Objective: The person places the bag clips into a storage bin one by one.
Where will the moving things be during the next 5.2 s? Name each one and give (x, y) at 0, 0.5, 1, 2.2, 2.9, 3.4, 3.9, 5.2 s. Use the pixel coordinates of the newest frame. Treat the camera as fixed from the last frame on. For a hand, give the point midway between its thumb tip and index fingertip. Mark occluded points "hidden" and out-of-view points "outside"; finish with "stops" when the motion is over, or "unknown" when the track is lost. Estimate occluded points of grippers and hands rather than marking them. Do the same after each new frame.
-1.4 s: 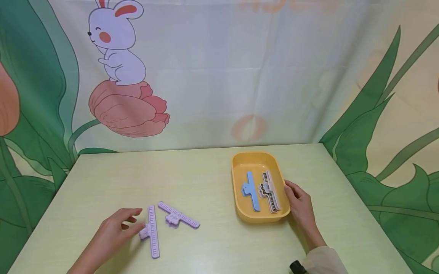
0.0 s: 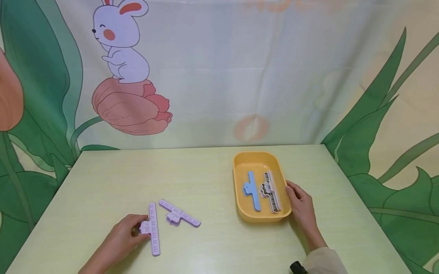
purple bag clip: (152, 229) (153, 228) (153, 230) (143, 219) (140, 205) (137, 193) (130, 184) (130, 178)
left hand: (153, 216) (152, 216) (153, 217) (145, 207) (144, 194) (140, 184) (134, 176) (134, 171)

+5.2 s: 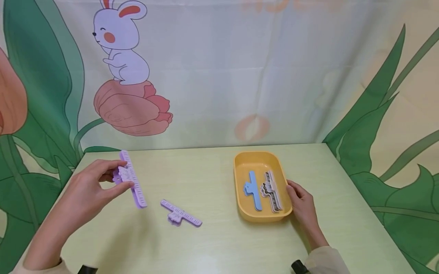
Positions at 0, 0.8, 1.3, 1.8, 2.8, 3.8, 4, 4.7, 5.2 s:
purple bag clip: (131, 178) (150, 177) (167, 175) (178, 174) (206, 171) (235, 175) (240, 175) (251, 179) (254, 183)
left hand: (135, 171) (152, 169) (167, 167) (177, 165) (203, 164) (231, 167) (235, 168) (245, 172) (249, 173)

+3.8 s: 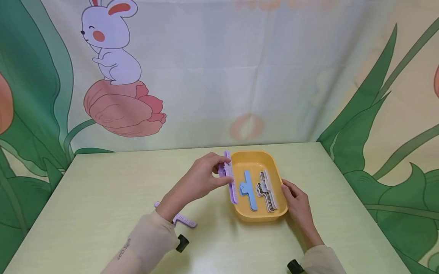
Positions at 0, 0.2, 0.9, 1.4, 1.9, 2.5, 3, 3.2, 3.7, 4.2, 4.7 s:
purple bag clip: (230, 176) (235, 176) (246, 180) (249, 184) (250, 187) (251, 189) stops
left hand: (226, 168) (230, 168) (240, 172) (244, 173) (246, 174) (247, 175) (248, 175) (248, 173) (247, 165) (247, 156) (249, 146)

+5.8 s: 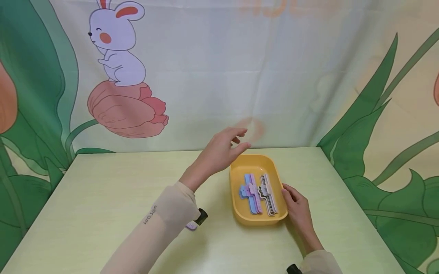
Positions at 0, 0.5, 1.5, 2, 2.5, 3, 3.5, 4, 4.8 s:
left hand: (241, 138) (221, 136) (188, 136) (172, 138) (154, 143) (141, 152) (141, 166) (145, 180) (153, 195)

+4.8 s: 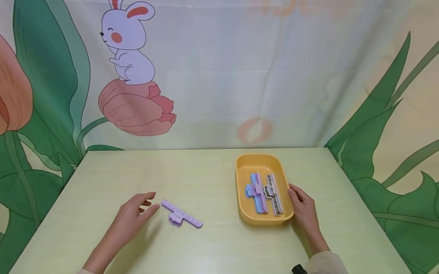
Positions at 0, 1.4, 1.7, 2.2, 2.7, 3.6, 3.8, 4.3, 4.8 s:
purple bag clip: (180, 215) (180, 215) (181, 215) (181, 215) (182, 214) (179, 212) (177, 209) (172, 208) (164, 195)
left hand: (160, 192) (169, 207) (173, 208) (176, 208) (177, 209) (175, 205) (174, 203) (171, 198) (164, 187)

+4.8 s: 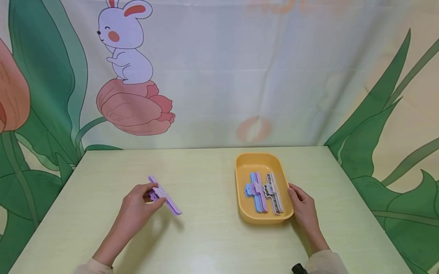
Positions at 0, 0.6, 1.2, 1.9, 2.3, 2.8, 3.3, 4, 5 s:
purple bag clip: (163, 195) (150, 178) (141, 165) (127, 153) (114, 146) (104, 141) (102, 140) (120, 144) (162, 148)
left hand: (164, 187) (152, 172) (142, 161) (128, 149) (118, 142) (109, 139) (107, 138) (124, 140) (162, 144)

